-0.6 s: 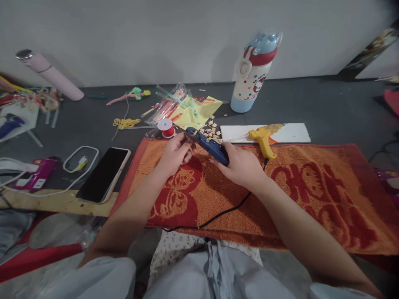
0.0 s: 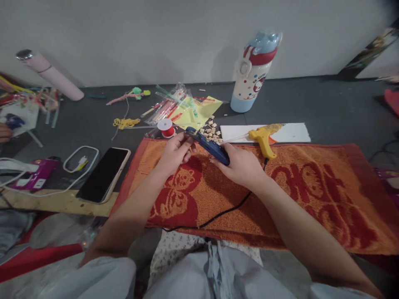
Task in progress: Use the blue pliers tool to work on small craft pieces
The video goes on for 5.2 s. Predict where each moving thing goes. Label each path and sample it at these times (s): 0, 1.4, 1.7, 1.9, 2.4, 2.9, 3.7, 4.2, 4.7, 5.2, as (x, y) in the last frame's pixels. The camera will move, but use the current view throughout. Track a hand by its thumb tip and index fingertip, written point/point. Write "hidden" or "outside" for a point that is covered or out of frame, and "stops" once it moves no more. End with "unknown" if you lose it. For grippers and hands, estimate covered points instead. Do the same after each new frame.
left hand: (193, 137)/(194, 142) (192, 143)/(195, 146) (193, 140)/(194, 146) (193, 140)/(195, 147) (193, 141)/(199, 149) (195, 140)/(195, 151) (194, 141)/(193, 155) (192, 136)/(192, 148) (174, 135)/(172, 140) (162, 158)/(161, 159)
right hand: (212, 160)/(221, 154) (213, 161)/(220, 155) (213, 160)/(220, 157) (213, 160)/(220, 157) (211, 161)/(219, 153) (211, 162)/(218, 152) (212, 160)/(219, 155) (214, 155)/(223, 152) (217, 156)/(228, 150) (216, 158)/(227, 152)

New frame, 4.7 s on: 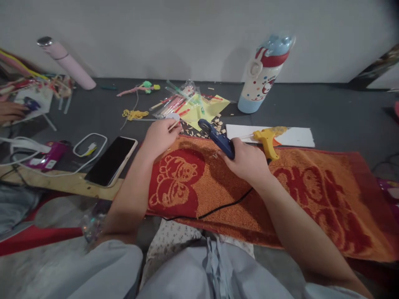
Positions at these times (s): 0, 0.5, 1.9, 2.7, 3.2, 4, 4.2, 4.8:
left hand: (182, 128)/(179, 133) (168, 150)/(167, 151) (199, 125)/(203, 132) (202, 134)/(204, 145) (201, 136)/(203, 145) (201, 138)/(202, 147) (201, 138)/(202, 147) (202, 134)/(203, 139)
right hand: (221, 152)/(232, 148) (220, 154)/(231, 149) (220, 151)/(228, 141) (216, 156)/(224, 146) (217, 155)/(224, 148) (220, 155)/(226, 151) stops

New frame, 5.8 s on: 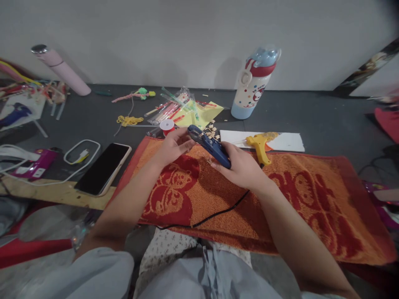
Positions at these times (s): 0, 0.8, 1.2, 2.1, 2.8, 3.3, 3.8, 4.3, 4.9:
left hand: (198, 142)/(196, 139) (200, 137)/(200, 145) (199, 137)/(200, 146) (198, 138)/(197, 150) (198, 138)/(197, 150) (201, 138)/(202, 138) (199, 143)/(198, 138) (200, 137)/(199, 149) (201, 139)/(200, 149)
right hand: (211, 163)/(217, 145) (211, 156)/(221, 144) (213, 158)/(220, 146) (216, 158)/(222, 149) (218, 158)/(223, 153) (214, 159)/(221, 150) (213, 164)/(218, 147) (214, 157)/(221, 145) (214, 163)/(217, 145)

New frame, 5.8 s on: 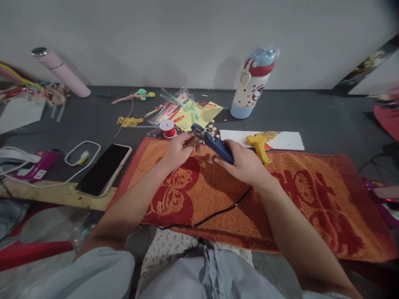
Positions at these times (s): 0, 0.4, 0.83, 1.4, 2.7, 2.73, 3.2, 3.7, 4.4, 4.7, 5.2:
right hand: (215, 159)/(221, 144) (216, 158)/(222, 145) (216, 158)/(222, 145) (215, 158)/(221, 146) (214, 158)/(222, 152) (214, 158)/(222, 152) (215, 159)/(221, 153) (214, 158)/(221, 153) (213, 161)/(218, 144) stops

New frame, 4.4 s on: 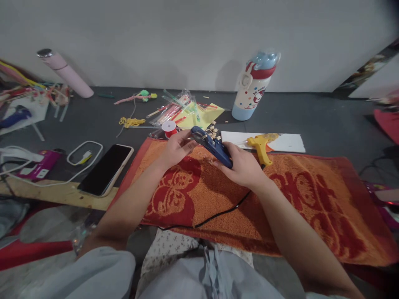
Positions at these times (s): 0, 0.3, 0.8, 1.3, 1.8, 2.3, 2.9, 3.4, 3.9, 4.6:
right hand: (215, 162)/(220, 145) (214, 163)/(219, 145) (214, 160)/(221, 144) (215, 158)/(221, 145) (215, 160)/(222, 141) (215, 160)/(222, 145) (217, 158)/(224, 147) (216, 159)/(222, 148) (217, 158)/(222, 151) (216, 159)/(220, 153)

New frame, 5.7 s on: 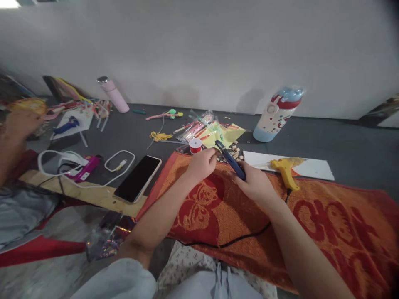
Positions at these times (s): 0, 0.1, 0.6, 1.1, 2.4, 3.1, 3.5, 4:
left hand: (216, 154)/(216, 159) (218, 154)/(218, 161) (225, 153)/(221, 152) (224, 161)/(217, 159) (224, 153)/(221, 161) (228, 152)/(224, 162) (229, 152)/(218, 164) (225, 152)/(218, 163)
right hand: (232, 173)/(234, 167) (232, 173)/(235, 167) (233, 175)/(234, 163) (234, 177)/(234, 159) (239, 174)/(238, 158) (241, 173)/(240, 160) (237, 172)/(238, 162) (236, 173)/(238, 166)

